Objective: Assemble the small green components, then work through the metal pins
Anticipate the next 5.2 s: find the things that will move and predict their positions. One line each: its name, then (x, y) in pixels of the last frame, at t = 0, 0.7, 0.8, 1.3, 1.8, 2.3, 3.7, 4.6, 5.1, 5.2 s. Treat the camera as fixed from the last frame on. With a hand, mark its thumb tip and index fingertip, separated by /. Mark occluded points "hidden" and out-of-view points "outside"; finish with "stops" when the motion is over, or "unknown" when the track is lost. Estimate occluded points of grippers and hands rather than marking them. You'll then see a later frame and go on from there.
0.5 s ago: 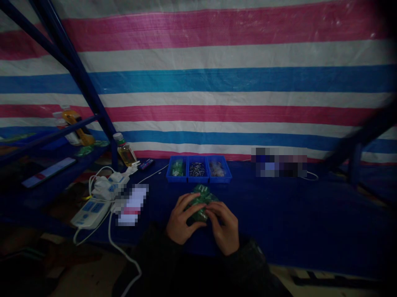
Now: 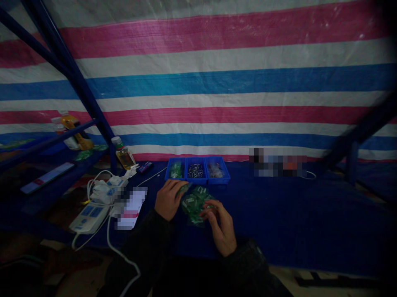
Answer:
small green plastic packet: (184, 189) (179, 166) (178, 167) (177, 167) hidden hidden hidden hidden hidden hidden
small green plastic packet: hidden hidden hidden (192, 204) (192, 203) (197, 205) (198, 209) stops
left hand: (186, 189)/(189, 183) (179, 171)/(178, 170) (179, 171)/(179, 172) (195, 210)/(195, 198) (185, 202)/(187, 202) (194, 205)/(188, 200) (191, 207)/(193, 209) (192, 207)/(194, 209) (188, 205)/(192, 201) (188, 205)/(193, 201)
right hand: (210, 212)/(206, 204) (205, 209)/(202, 212) (207, 208)/(205, 211) (207, 208)/(204, 209) (205, 209)/(203, 210) (210, 211)/(203, 205) (208, 210)/(206, 210) (207, 210)/(206, 212) (209, 211)/(204, 204) (208, 211)/(204, 205)

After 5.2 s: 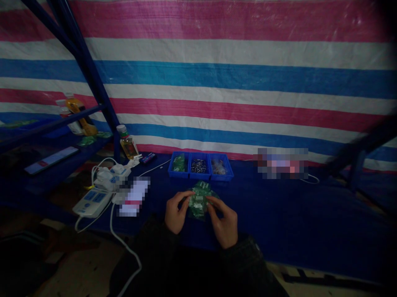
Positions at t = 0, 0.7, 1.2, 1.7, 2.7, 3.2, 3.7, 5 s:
small green plastic packet: (199, 201) (199, 202) (200, 200) (193, 194) hidden hidden hidden hidden
small green plastic packet: hidden hidden hidden hidden hidden hidden (200, 192) (201, 202)
left hand: (190, 198)/(195, 194) (192, 199)/(195, 198) (194, 201)/(195, 198) (187, 190)/(187, 190) (182, 167)/(186, 167) (188, 163)/(191, 158) (191, 188)/(195, 181) (196, 201)/(195, 203)
right hand: (209, 205)/(206, 199) (212, 204)/(207, 202) (209, 206)/(208, 202) (210, 204)/(212, 198) (210, 201)/(209, 195) (201, 194)/(202, 186) (210, 190)/(207, 189) (211, 204)/(209, 205)

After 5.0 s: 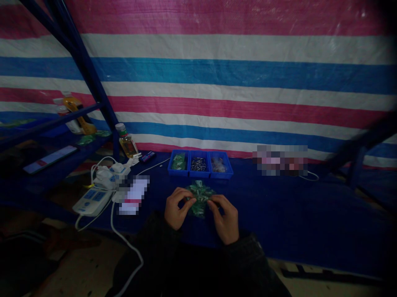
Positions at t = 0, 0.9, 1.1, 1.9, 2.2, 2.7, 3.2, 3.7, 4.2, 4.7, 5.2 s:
small green plastic packet: (201, 200) (201, 200) (201, 200) (201, 197) (202, 199) (201, 199) (201, 198) (195, 194) (177, 160) (180, 157) hidden
left hand: (195, 199)/(195, 201) (193, 198)/(195, 199) (193, 198)/(194, 199) (194, 198)/(194, 193) (194, 198)/(196, 199) (193, 198)/(194, 196) (192, 197)/(196, 197) (188, 191)/(189, 190) (175, 161)/(175, 156) (185, 164)/(184, 168) (203, 191)/(203, 184)

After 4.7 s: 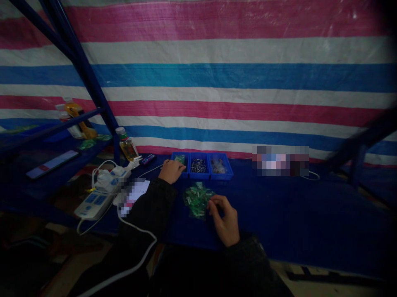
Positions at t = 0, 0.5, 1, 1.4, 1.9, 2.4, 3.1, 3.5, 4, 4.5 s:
small green plastic packet: hidden (198, 189) (196, 179) (201, 197) (204, 201) (204, 199) stops
left hand: (185, 166)/(184, 170) (203, 193)/(203, 185) (194, 178)/(196, 179) (196, 196)/(197, 196) (200, 203)/(199, 202) (194, 199)/(199, 196) (193, 198)/(197, 198) (190, 196)/(195, 196) (194, 199)/(193, 196) (193, 198)/(197, 198)

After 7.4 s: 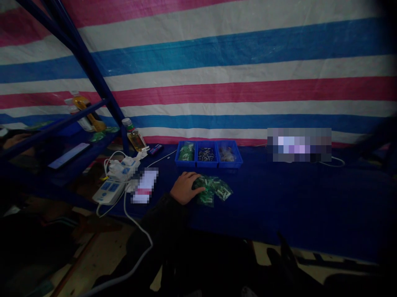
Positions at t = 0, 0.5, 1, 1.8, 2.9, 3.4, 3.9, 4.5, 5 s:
small green plastic packet: (200, 181) (201, 179) (203, 179) (207, 197) (207, 192) stops
left hand: (205, 189)/(204, 178) (202, 187)/(204, 176) (201, 182)/(202, 177) (202, 193)/(203, 189) (200, 190)/(198, 190) (202, 192)/(202, 191) (200, 191)/(201, 188) stops

